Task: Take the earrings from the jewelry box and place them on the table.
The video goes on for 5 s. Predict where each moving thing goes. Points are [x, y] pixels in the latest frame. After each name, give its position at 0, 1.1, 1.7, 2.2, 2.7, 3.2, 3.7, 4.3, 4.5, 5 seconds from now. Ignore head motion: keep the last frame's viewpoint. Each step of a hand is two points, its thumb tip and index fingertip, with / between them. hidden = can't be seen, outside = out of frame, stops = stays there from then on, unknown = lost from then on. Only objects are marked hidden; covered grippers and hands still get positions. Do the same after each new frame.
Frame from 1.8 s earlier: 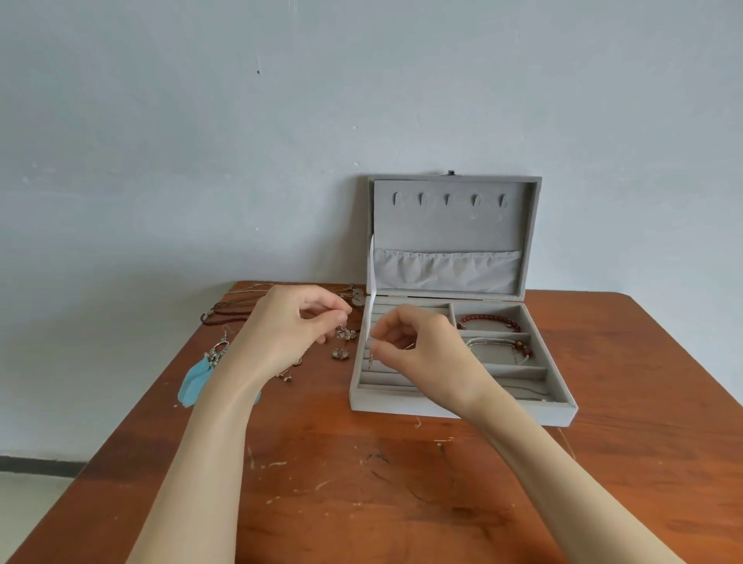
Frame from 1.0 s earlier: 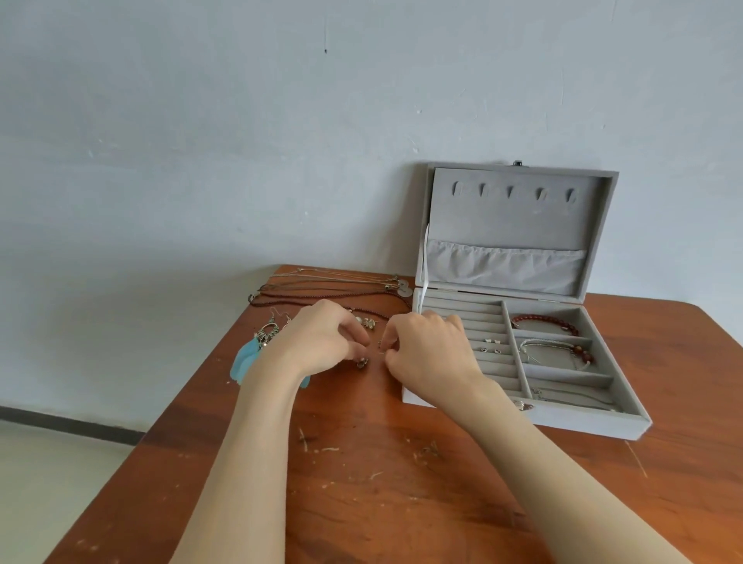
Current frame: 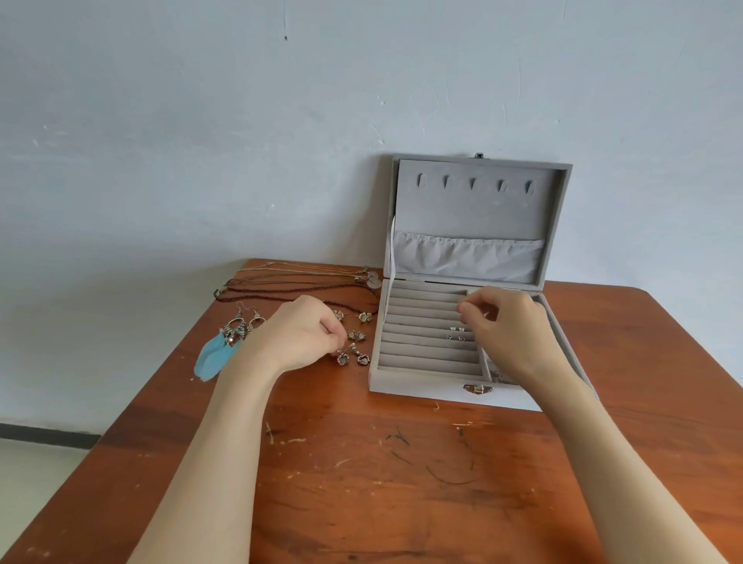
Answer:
small flower stud earring: [453, 329] hidden [455, 335] [457, 336] [460, 336] hidden hidden [279, 371] [293, 371] [293, 371]
small flower stud earring: [462, 330] hidden [460, 337] [462, 337] [464, 337] hidden hidden [300, 372] stops
left hand: [343, 337]/[353, 341] [457, 317]/[456, 308] [460, 326]/[452, 325] [459, 322]/[457, 322] [460, 325]/[455, 327] [356, 313]/[358, 315] [293, 359]/[299, 365] [306, 349]/[301, 352] [334, 329]/[331, 336] [458, 330]/[457, 321]
right hand: [465, 304]/[454, 313] [468, 324]/[455, 324] [461, 321]/[458, 323] [465, 317]/[457, 318] [464, 320]/[457, 322] [381, 328]/[379, 329] [292, 359]/[287, 355] [296, 350]/[300, 350] [354, 333]/[354, 343] [466, 329]/[456, 324]

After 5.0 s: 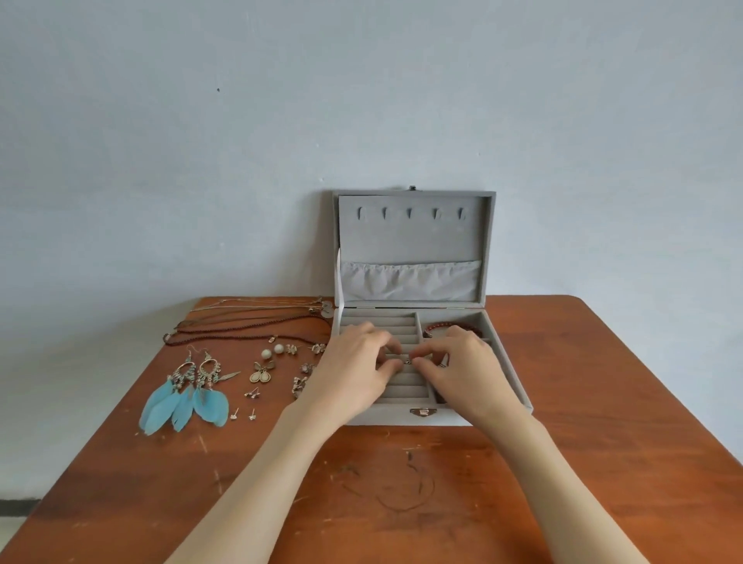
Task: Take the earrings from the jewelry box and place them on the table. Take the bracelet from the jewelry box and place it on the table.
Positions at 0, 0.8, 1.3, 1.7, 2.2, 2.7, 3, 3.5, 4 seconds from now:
small silver stud earring: [401, 361] [400, 364] hidden hidden hidden [277, 416] stops
small silver stud earring: [410, 361] [407, 364] hidden hidden hidden [307, 415] stops
red beaded bracelet: [450, 329] [450, 329] [450, 329] [450, 329] [450, 329] [450, 329] [449, 326] [455, 322] [474, 311]
left hand: [405, 354]/[405, 345] [406, 356]/[402, 352] [320, 383]/[318, 385] [289, 398]/[288, 395] [327, 377]/[327, 364] [439, 328]/[436, 314] [432, 309]/[417, 304] [446, 315]/[438, 313] [472, 287]/[480, 285]
right hand: [412, 352]/[404, 347] [402, 355]/[406, 359] [318, 383]/[322, 383] [294, 399]/[293, 393] [353, 379]/[352, 374] [479, 327]/[470, 326] [474, 320]/[467, 322] [471, 321]/[467, 305] [489, 300]/[487, 302]

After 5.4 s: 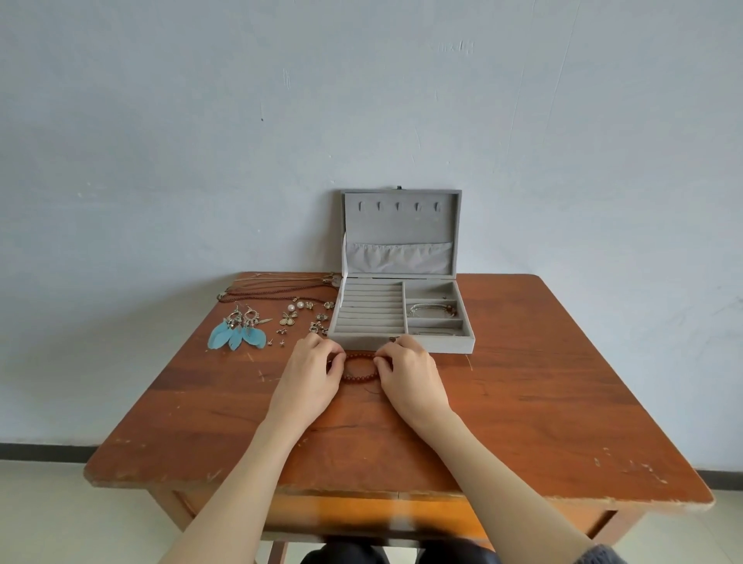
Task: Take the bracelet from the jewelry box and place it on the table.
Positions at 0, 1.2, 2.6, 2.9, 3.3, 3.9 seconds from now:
white cord bracelet with red beads: [433, 308] [436, 303] [435, 360] [438, 370] [437, 372] [448, 368]
left hand: [341, 353]/[343, 352] [422, 295]/[418, 300] [414, 341]/[417, 342] [418, 355]/[416, 357] [421, 355]/[415, 358] [407, 297]/[410, 298]
right hand: [381, 350]/[378, 352] [449, 296]/[446, 292] [444, 354]/[447, 355] [447, 360]/[451, 363] [445, 362]/[452, 357] [450, 295]/[450, 298]

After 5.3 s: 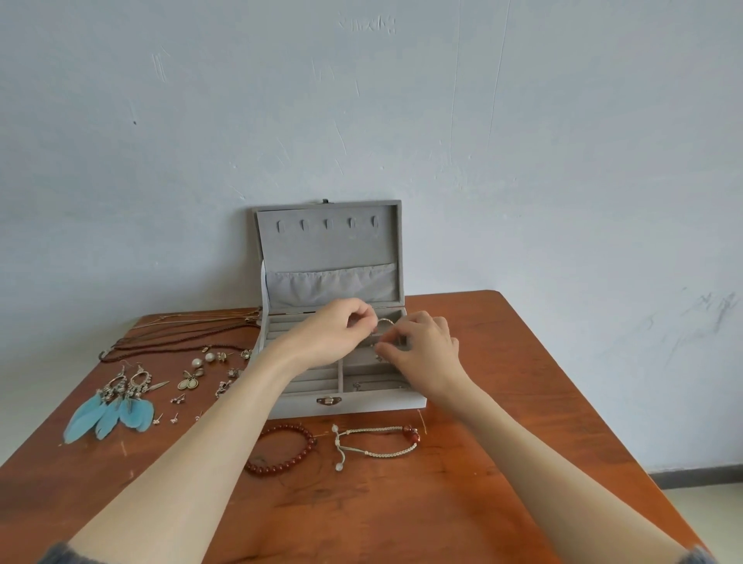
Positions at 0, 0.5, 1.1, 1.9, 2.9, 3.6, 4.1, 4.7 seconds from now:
silver charm bracelet: [384, 334] [365, 377] [253, 505] [265, 511] stops
thin silver chain bracelet: hidden hidden hidden hidden [380, 383] [361, 365] [360, 360] [378, 410]
left hand: [377, 315]/[380, 329] [339, 374]/[348, 367] [232, 488]/[236, 481] [243, 486]/[238, 486] [366, 375]/[361, 377] [361, 328]/[365, 335] [359, 319]/[368, 328] [342, 341]/[331, 357]
right hand: [373, 340]/[378, 342] [385, 370]/[384, 373] [306, 486]/[298, 496] [305, 480]/[308, 486] [392, 353]/[396, 354] [383, 368]/[382, 352] [357, 372]/[350, 376] [384, 398]/[393, 426]

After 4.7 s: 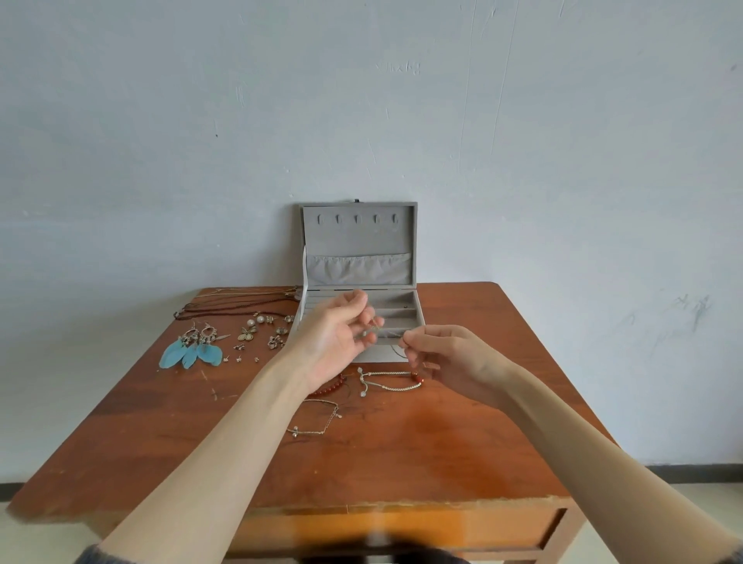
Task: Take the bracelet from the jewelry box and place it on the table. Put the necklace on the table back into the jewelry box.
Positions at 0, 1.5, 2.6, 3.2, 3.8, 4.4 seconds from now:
thin silver chain bracelet: [395, 344] [396, 413] hidden hidden hidden hidden
thin silver chain necklace: [248, 291] [248, 291] [248, 291] [241, 289] [248, 235] [310, 225]
left hand: [372, 297]/[365, 305] [371, 395]/[362, 391] [212, 282]/[219, 277] [222, 283]/[222, 293] [243, 204]/[247, 209] [273, 223]/[283, 201]
right hand: [400, 338]/[405, 355] [424, 400]/[423, 404] [255, 276]/[256, 278] [256, 288]/[260, 291] [244, 256]/[238, 258] [303, 206]/[305, 220]

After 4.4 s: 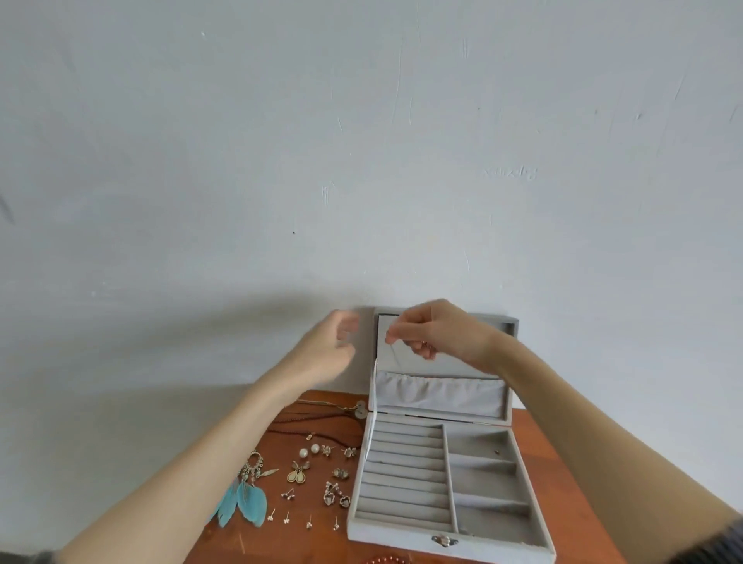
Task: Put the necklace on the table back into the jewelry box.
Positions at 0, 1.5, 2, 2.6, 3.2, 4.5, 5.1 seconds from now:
thin silver chain necklace: [396, 357] [400, 341] [412, 357] [414, 351] [397, 349] stops
left hand: [346, 342]/[359, 312] [387, 339]/[387, 365] [415, 332]/[419, 337] [413, 339]/[418, 339] [401, 359]/[390, 355] [355, 375]/[356, 367] [289, 378]/[294, 379]
right hand: [388, 332]/[388, 347] [417, 343]/[420, 367] [421, 372]/[415, 381] [409, 370]/[407, 379] [421, 374]/[417, 375] [377, 366]/[380, 361] [332, 386]/[326, 390]

